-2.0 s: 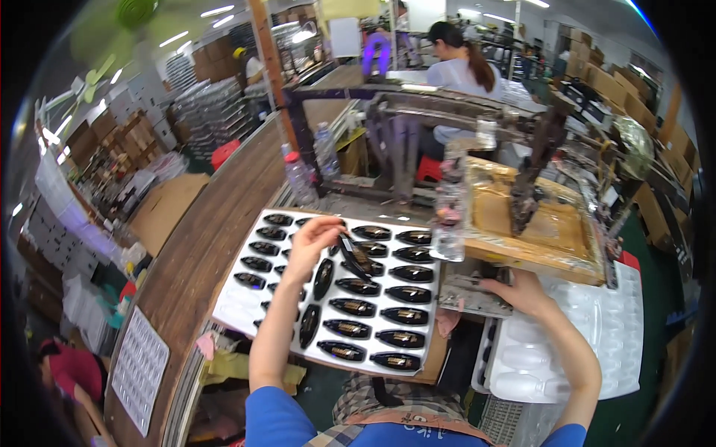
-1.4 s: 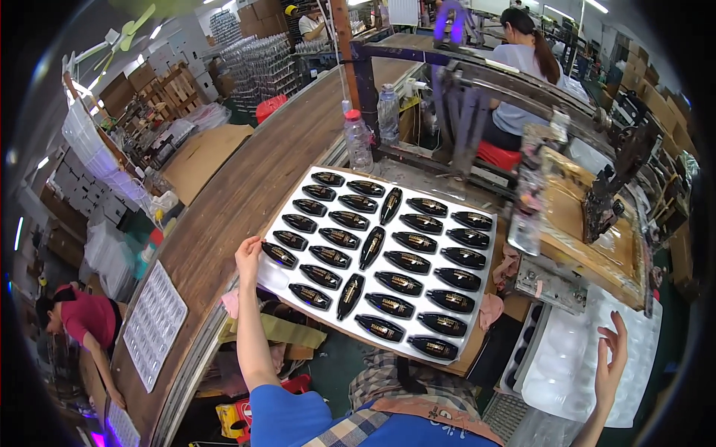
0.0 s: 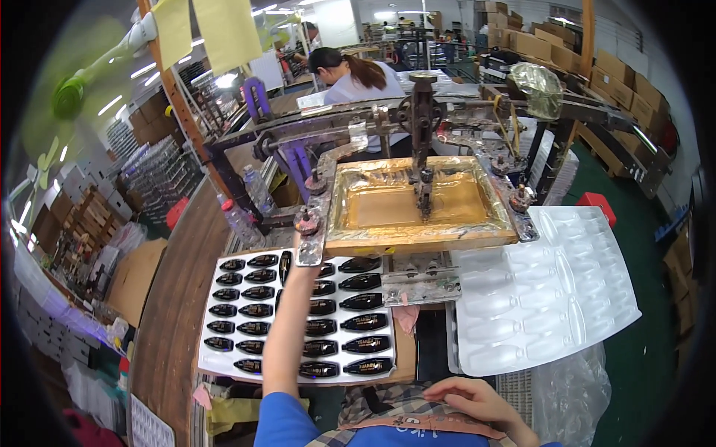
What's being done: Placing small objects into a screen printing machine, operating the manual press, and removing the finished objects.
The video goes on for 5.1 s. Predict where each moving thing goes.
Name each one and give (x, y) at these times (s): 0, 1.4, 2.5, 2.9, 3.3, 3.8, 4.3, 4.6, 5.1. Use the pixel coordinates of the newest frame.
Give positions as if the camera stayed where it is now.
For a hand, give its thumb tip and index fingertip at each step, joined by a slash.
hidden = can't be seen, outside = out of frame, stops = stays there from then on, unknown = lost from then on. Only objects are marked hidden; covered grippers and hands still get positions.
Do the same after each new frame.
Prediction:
white plastic bottle tray: (300, 316) (290, 317) (211, 336) (182, 355) (168, 359) (170, 338) stops
left hand: (325, 217)/(330, 210) (205, 363)/(212, 359) (166, 403)/(170, 398) (165, 439)/(167, 434) (156, 428)/(155, 422) (175, 412)/(174, 405) (185, 403)/(192, 396) (188, 407)/(195, 400) (190, 401)/(197, 402)
right hand: (448, 398)/(434, 391) (405, 366)/(398, 362) (302, 354)/(292, 347) (235, 336)/(232, 338) (210, 325)/(207, 328) (217, 323)/(222, 321) (280, 377)/(275, 382) (317, 371)/(311, 372) (340, 382)/(331, 380)

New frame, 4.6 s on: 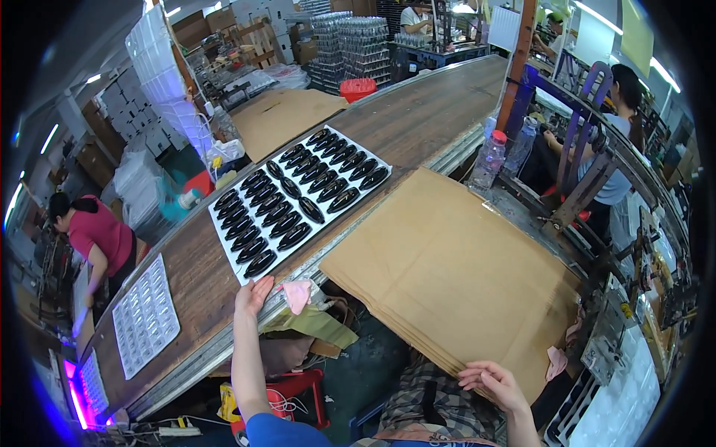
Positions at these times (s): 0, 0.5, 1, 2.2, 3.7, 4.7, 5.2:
white plastic bottle tray: (296, 201) (551, 399) stops
white plastic bottle tray: (621, 397) (621, 397) (621, 397) hidden (447, 263) (511, 292) (499, 293)
glossy black bottle: hidden hidden hidden (599, 438) (568, 438) (613, 352) hidden
left hand: (250, 279)/(264, 277) (265, 282)/(274, 289) (555, 377)/(538, 393) (576, 441)/(592, 429) (383, 352)/(367, 323) (502, 365)/(500, 361) (517, 357)/(527, 325)
right hand: (482, 374)/(468, 367) (491, 396)/(480, 387) outside outside outside/(580, 438) (612, 361)/(619, 345) (598, 428)/(606, 417)

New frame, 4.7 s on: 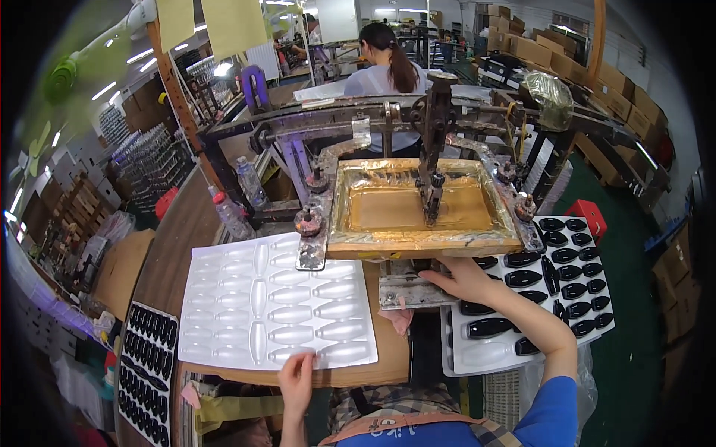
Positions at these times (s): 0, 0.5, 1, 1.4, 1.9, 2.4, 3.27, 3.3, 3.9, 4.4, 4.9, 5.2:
white plastic bottle tray: (274, 304) (283, 307) (285, 317) stops
glossy black bottle: (431, 267) hidden hidden hidden (345, 240) (347, 244) (351, 251) stops
glossy black bottle: (489, 327) (486, 326) (517, 298) hidden hidden hidden (343, 254) (344, 259) (351, 268) stops
glossy black bottle: (479, 307) (479, 307) (479, 307) (479, 307) (479, 307) (485, 302) (439, 266) (437, 266) hidden hidden (354, 283) (357, 288)
glossy black bottle: (479, 279) (479, 279) (479, 279) (479, 279) (479, 279) (479, 279) (490, 272) (490, 271) (496, 267) (425, 264) hidden hidden
left hand: (315, 356)/(316, 354) (350, 337)/(335, 309) (341, 309)/(332, 285) (363, 225)/(366, 217) (322, 228)/(325, 227) (335, 254)/(329, 247) (324, 238)/(327, 236) (325, 243)/(328, 243) (335, 252)/(332, 243) (343, 223)/(343, 215) (331, 275)/(332, 277) (331, 278)/(325, 277)
right hand: (428, 278)/(429, 258) (497, 330)/(498, 314) (514, 313)/(523, 288) (490, 270)/(494, 239) (449, 266)/(451, 246) (491, 315)/(494, 291) (442, 264)/(446, 251) (456, 257)/(458, 246) (497, 288)/(504, 262) (432, 270)/(436, 238) (477, 255)/(479, 242) (481, 271)/(487, 245)

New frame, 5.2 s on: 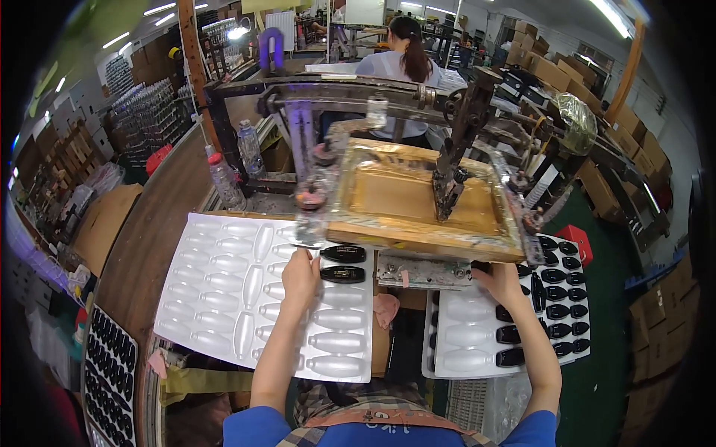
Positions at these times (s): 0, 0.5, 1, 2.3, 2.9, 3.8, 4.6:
glossy black bottle: hidden hidden (336, 275) (339, 295) stops
glossy black bottle: (481, 268) (478, 261) hidden (334, 250) (338, 318) stops
glossy black bottle: hidden hidden hidden hidden hidden (327, 276) (336, 341)
glossy black bottle: (511, 356) (511, 356) (511, 356) (511, 356) (511, 356) (511, 356) (532, 323)
left hand: (317, 259)/(311, 258) (336, 197)/(338, 191) (308, 263)/(310, 264) (307, 236)/(309, 235) (311, 312)/(309, 310) (298, 262)/(299, 262) (321, 302)/(312, 295)
right hand: (474, 275)/(483, 250) (458, 260)/(468, 228) (468, 255)/(471, 240) (418, 270)/(430, 237) (475, 235)/(476, 222) (433, 275)/(440, 245) (525, 337)/(539, 317)

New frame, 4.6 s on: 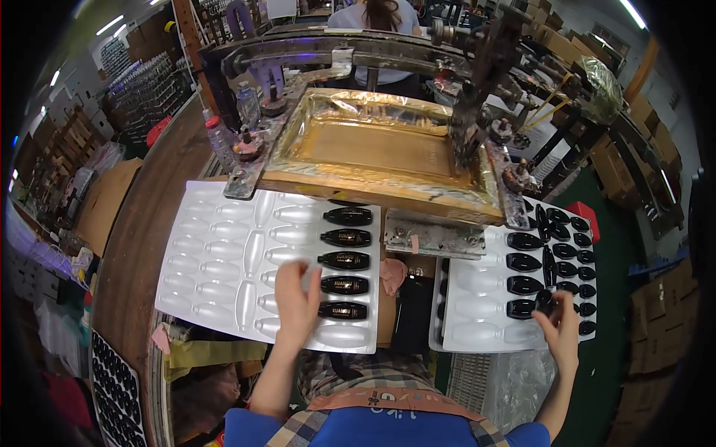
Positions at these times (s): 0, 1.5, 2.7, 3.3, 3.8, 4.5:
glossy black bottle: (545, 302) hidden (297, 195) stops
glossy black bottle: (521, 308) (519, 309) hidden hidden hidden (296, 216)
glossy black bottle: (524, 285) (524, 285) hidden (524, 262) (443, 229) hidden
left hand: (323, 271)/(313, 264) (305, 314)/(299, 313) (277, 181)/(275, 191) (319, 187)/(315, 173) (324, 154)/(328, 149) (273, 201)/(267, 204)
right hand: (535, 316)/(550, 295) (523, 319)/(531, 296) (497, 271)/(511, 242) (528, 281)/(539, 254) (430, 233)/(439, 204) (526, 278)/(534, 253)

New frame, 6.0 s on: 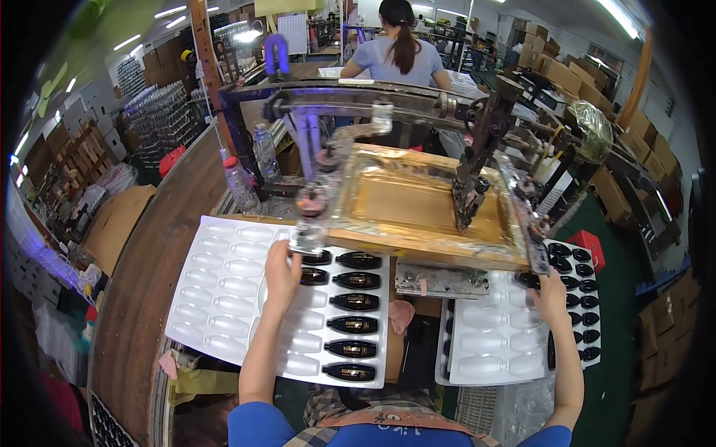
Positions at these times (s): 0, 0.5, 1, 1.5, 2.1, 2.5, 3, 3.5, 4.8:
glossy black bottle: hidden hidden (299, 272) (302, 295) stops
glossy black bottle: (528, 279) (493, 270) (506, 273) (518, 276) (529, 291) (527, 287) (445, 258) hidden (316, 275)
left hand: (299, 253)/(295, 244) (366, 216)/(369, 208) (270, 258)/(273, 257) (278, 282)/(274, 285) (444, 96)/(443, 117) (447, 88)/(439, 97) (442, 89)/(437, 103) (378, 364)/(397, 351) (291, 256)/(294, 252)
right hand: (534, 293)/(539, 272) (471, 275)/(477, 246) (489, 257)/(496, 244) (519, 283)/(529, 262) (528, 312)/(538, 286) (523, 303)/(536, 279) (442, 266)/(448, 243) (502, 266)/(504, 249) (451, 279)/(456, 253)

